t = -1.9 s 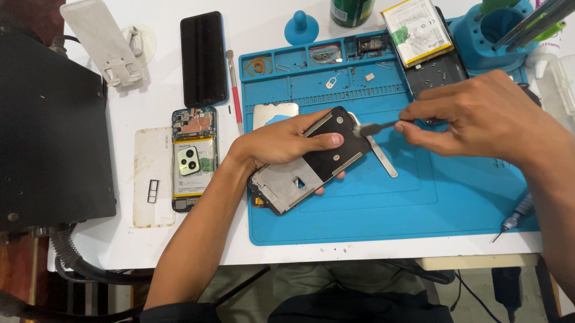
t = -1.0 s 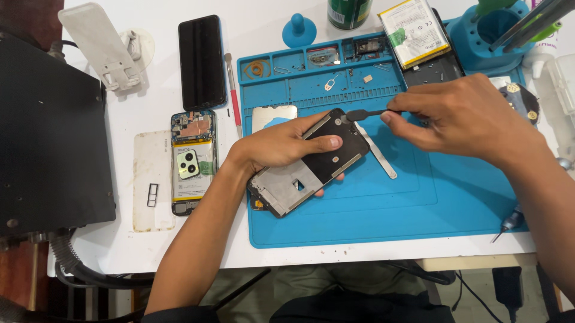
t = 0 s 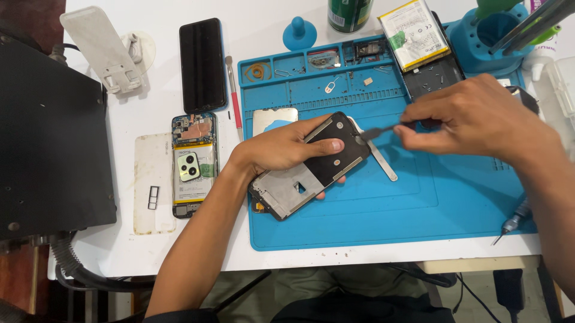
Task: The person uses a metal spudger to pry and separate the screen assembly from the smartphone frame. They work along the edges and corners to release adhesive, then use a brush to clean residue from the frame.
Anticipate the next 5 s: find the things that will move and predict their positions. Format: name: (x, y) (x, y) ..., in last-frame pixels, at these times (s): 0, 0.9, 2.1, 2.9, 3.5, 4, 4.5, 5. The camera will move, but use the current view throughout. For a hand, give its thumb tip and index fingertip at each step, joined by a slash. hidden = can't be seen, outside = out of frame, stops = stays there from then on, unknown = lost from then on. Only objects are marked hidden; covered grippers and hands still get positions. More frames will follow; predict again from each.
black cleaning brush: (392, 128) (387, 128) (378, 120) (394, 116) (384, 126) (395, 126) (381, 133) (392, 136)
right hand: (397, 136)/(409, 123) (398, 133)/(408, 125) (385, 131)/(398, 120) (405, 125)/(420, 115) (396, 137)/(409, 128) (404, 129)/(414, 119) (395, 140)/(408, 133) (398, 145)/(418, 132)

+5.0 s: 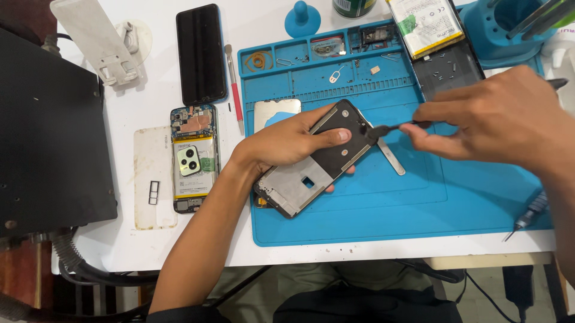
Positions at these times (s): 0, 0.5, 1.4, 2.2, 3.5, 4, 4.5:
black and silver phone frame: (314, 161) (315, 162) (319, 164) (319, 163) (332, 132) (352, 157) (354, 166)
black cleaning brush: (401, 127) (402, 136) (378, 110) (380, 104) (411, 92) stops
curved metal tweezers: (385, 150) (385, 150) (385, 150) (385, 150) (373, 130) (382, 122) (390, 133)
left hand: (353, 133)/(359, 130) (354, 137)/(361, 129) (351, 156)/(361, 109) (353, 153)/(364, 123) (296, 69)/(361, 92) (326, 93)/(383, 113) (341, 102)/(389, 129)
right hand: (407, 136)/(428, 123) (407, 145)/(425, 130) (385, 117)/(402, 111) (389, 111)/(409, 106) (369, 140)/(381, 128) (376, 130)/(382, 113) (375, 135)/(379, 124)

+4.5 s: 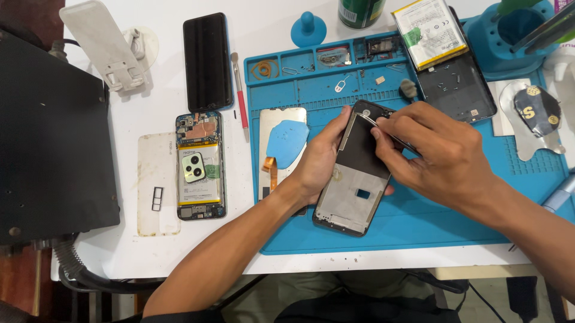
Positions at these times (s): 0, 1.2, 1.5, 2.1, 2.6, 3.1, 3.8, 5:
curved metal tweezers: (392, 135) (389, 132) (390, 132) (377, 137) (381, 128) (393, 121) (386, 128) (396, 129)
right hand: (377, 138)/(381, 128) (379, 133)/(383, 122) (378, 134)/(383, 123) (369, 146)/(376, 137) (376, 138)/(377, 126) (380, 123)/(389, 116) (378, 134)/(389, 131) (385, 131)/(389, 121)

